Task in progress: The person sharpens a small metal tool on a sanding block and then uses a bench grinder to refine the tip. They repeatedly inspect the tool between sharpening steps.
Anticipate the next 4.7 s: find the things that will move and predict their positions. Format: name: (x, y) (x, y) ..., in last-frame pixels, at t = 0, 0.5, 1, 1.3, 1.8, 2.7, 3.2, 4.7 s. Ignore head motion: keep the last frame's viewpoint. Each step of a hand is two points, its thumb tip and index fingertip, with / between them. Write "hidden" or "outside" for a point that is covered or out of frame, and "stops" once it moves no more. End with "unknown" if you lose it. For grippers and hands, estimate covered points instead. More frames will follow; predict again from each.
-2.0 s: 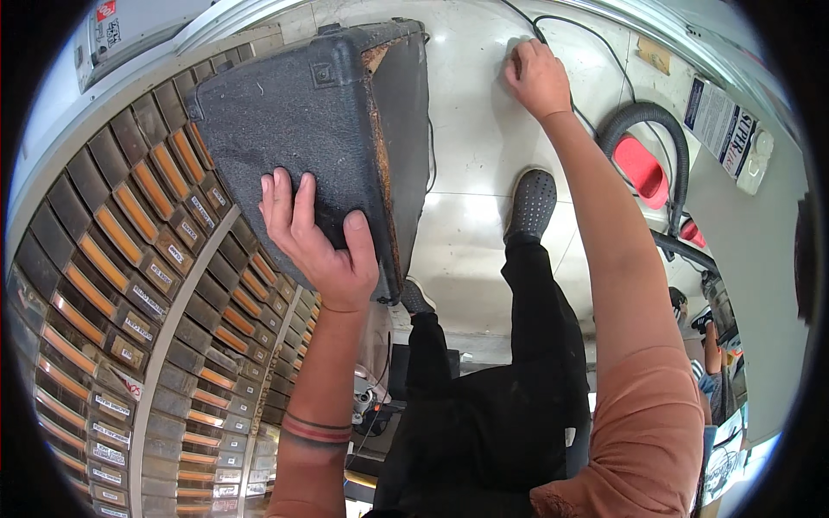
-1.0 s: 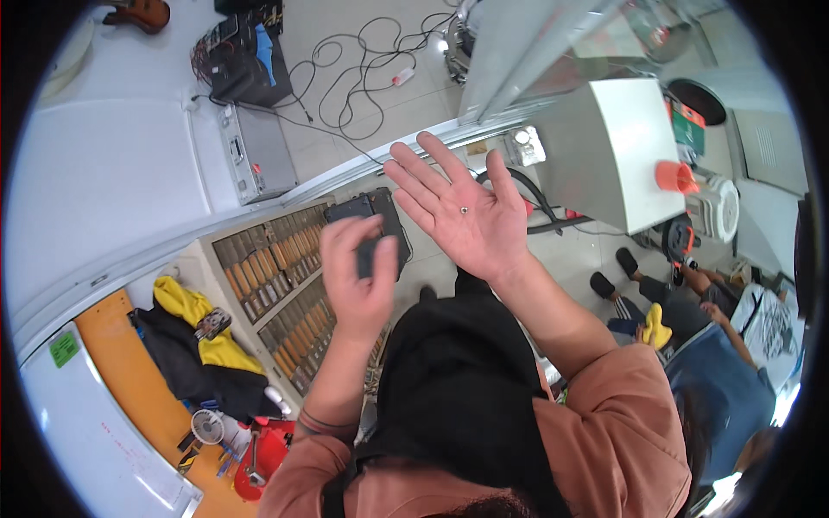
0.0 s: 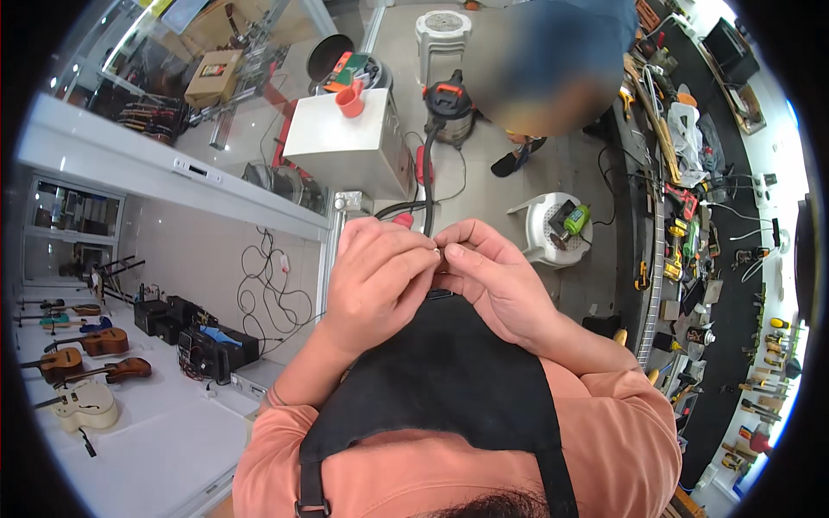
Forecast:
small metal ferrule: (438, 250) (544, 228) (623, 212) (624, 219) hidden hidden hidden hidden
left hand: (429, 261)/(433, 255) (578, 228)/(599, 214) (621, 221)/(621, 206) (620, 225)/(621, 213) (603, 218)/(605, 221) (600, 242)/(606, 249) (642, 242)/(644, 248) (721, 297)/(727, 298)
right hand: (460, 245)/(441, 239) (596, 220)/(588, 214) (630, 224)/(637, 213) (630, 227)/(639, 216) (616, 231)/(620, 210) (609, 258)/(621, 250) (651, 267)/(661, 256) (751, 366)/(752, 352)

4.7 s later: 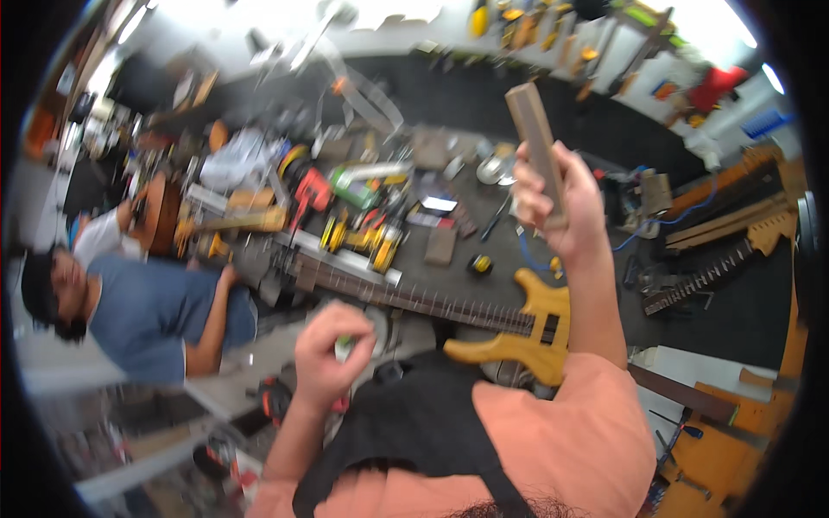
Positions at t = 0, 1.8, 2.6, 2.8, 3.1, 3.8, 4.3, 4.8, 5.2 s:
wooden sanding block: (538, 155) (307, 404) (317, 372) (303, 393) (303, 427) (312, 475) (373, 476) (414, 448) (412, 450)
left hand: (370, 336)/(369, 332) (273, 433)/(264, 431) (407, 476)/(406, 474) (474, 442)/(476, 438) (498, 401)/(501, 394) (479, 387)/(482, 378) (454, 409)/(457, 407) (449, 376)/(452, 372) (445, 370)/(447, 367)
right hand: (556, 147)/(524, 154) (309, 390)/(300, 411) (310, 362)/(316, 378) (295, 387)/(308, 399) (294, 422)/(309, 432) (303, 474)/(321, 478) (368, 479)/(382, 474) (410, 452)/(419, 444) (409, 455)/(415, 444)

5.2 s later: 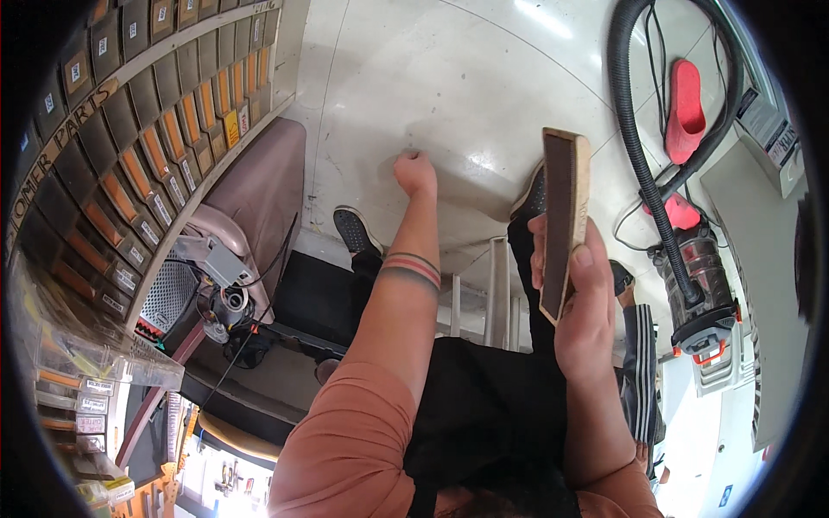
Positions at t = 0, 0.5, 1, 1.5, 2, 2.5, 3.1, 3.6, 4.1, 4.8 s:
wooden sanding block: (563, 224) (591, 218) hidden hidden hidden hidden hidden hidden hidden outside
left hand: (423, 154)/(419, 155) (485, 172)/(479, 171) unknown
right hand: (587, 240)/(537, 225) (614, 233)/(569, 218) unknown

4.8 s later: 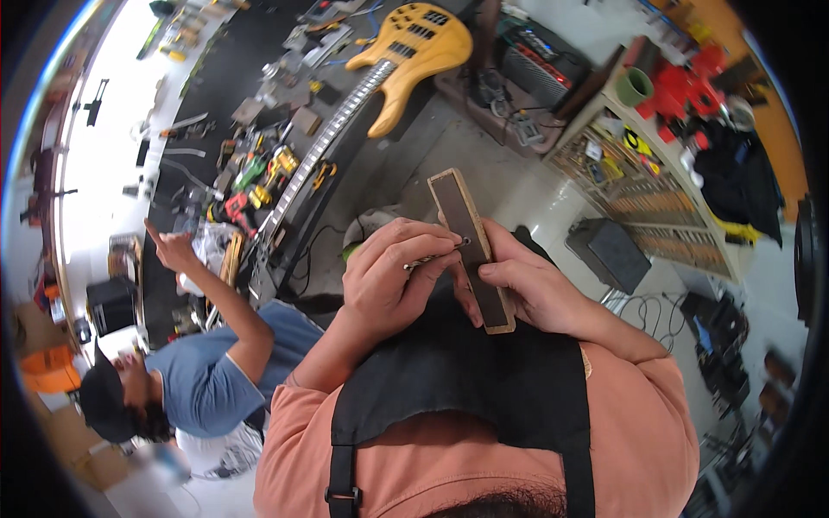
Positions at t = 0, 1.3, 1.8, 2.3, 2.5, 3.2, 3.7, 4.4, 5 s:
small metal ferrule: (466, 241) (435, 180) hidden hidden hidden hidden (405, 171) (417, 184) (426, 195)
wooden sanding block: (471, 251) (457, 181) (453, 164) (468, 153) (466, 157) (457, 167) (454, 172) (457, 187) (462, 194)
metal drill bit: (431, 256) (438, 211) (442, 201) (437, 177) (460, 183) (432, 193) (393, 204) (411, 223) (413, 224)
left hand: (451, 250)/(446, 238) (447, 195)/(431, 176) (452, 183)/(437, 158) (439, 167)/(419, 135) (448, 169)/(435, 138) (436, 173)/(418, 152) (409, 186)/(399, 173) (429, 203)/(406, 198) (432, 213)/(378, 219)
right hand: (485, 272)/(448, 230) (471, 174)/(436, 198) (452, 143)/(427, 177) (452, 129)/(429, 169) (453, 130)/(430, 169) (449, 142)/(423, 176) (439, 150)/(418, 184) (444, 167)/(426, 201) (447, 172)/(427, 208)

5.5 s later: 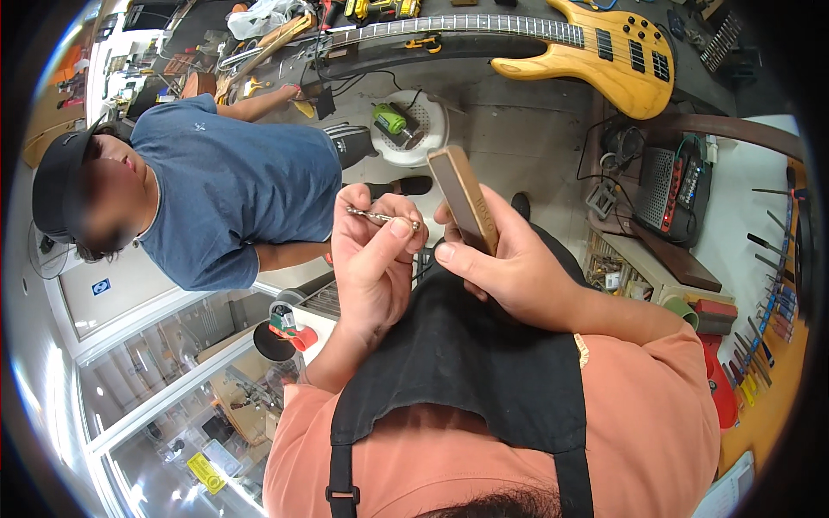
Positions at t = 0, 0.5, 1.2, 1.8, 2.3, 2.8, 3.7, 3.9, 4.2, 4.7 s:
small metal ferrule: (416, 227) (421, 235) (307, 225) (261, 218) (284, 151) (327, 129) (333, 109) (335, 107) (337, 104) hidden
wooden sanding block: (466, 207) (450, 214) (345, 236) (291, 224) (299, 119) (334, 95) (364, 104) (365, 100) (366, 100) (374, 99)
metal drill bit: (380, 218) (385, 230) (294, 241) (245, 232) (263, 169) (328, 143) hidden hidden hidden hidden
left hand: (400, 222)/(368, 194) (406, 229)/(378, 210) (321, 232)/(265, 249) (265, 222)/(224, 234) (273, 158)/(258, 167) (330, 139)/(326, 139) (335, 125)/(328, 116) (343, 122)/(334, 114) (342, 120)/(334, 110) (360, 119)/(348, 109)
right hand: (444, 247)/(435, 210) (431, 243)/(431, 218) (339, 196)/(327, 231) (277, 193)/(273, 211) (288, 153)/(285, 135) (328, 122)/(318, 110) (337, 84)/(336, 118) (339, 80)/(332, 113) (339, 77)/(333, 110) (345, 77)/(341, 109)

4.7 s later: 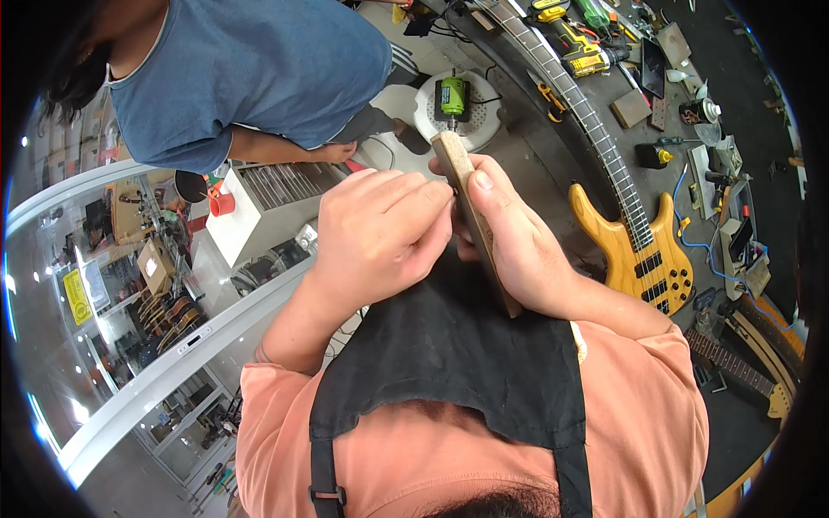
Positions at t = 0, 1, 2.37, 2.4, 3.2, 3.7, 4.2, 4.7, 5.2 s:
small metal ferrule: hidden hidden hidden hidden hidden (449, 223) (476, 217) hidden hidden
wooden sanding block: (475, 221) (490, 197) (484, 217) (487, 215) (497, 195) (497, 197) (490, 206) (492, 215) (494, 224)
left hand: (446, 223)/(447, 215) (463, 241)/(474, 227) (449, 222)/(462, 214) (453, 229)/(466, 220) (476, 261)/(489, 248) (441, 225)/(452, 218) (464, 223)/(470, 213) (464, 229)/(467, 219) (461, 237)/(474, 229)
right hand: (481, 171)/(439, 169) (497, 151)/(447, 152) (496, 172)/(447, 166) (496, 171)/(449, 163) (510, 142)/(464, 137) (511, 145)/(461, 137) (507, 160)/(455, 145) (505, 170)/(455, 161) (509, 175)/(460, 170)

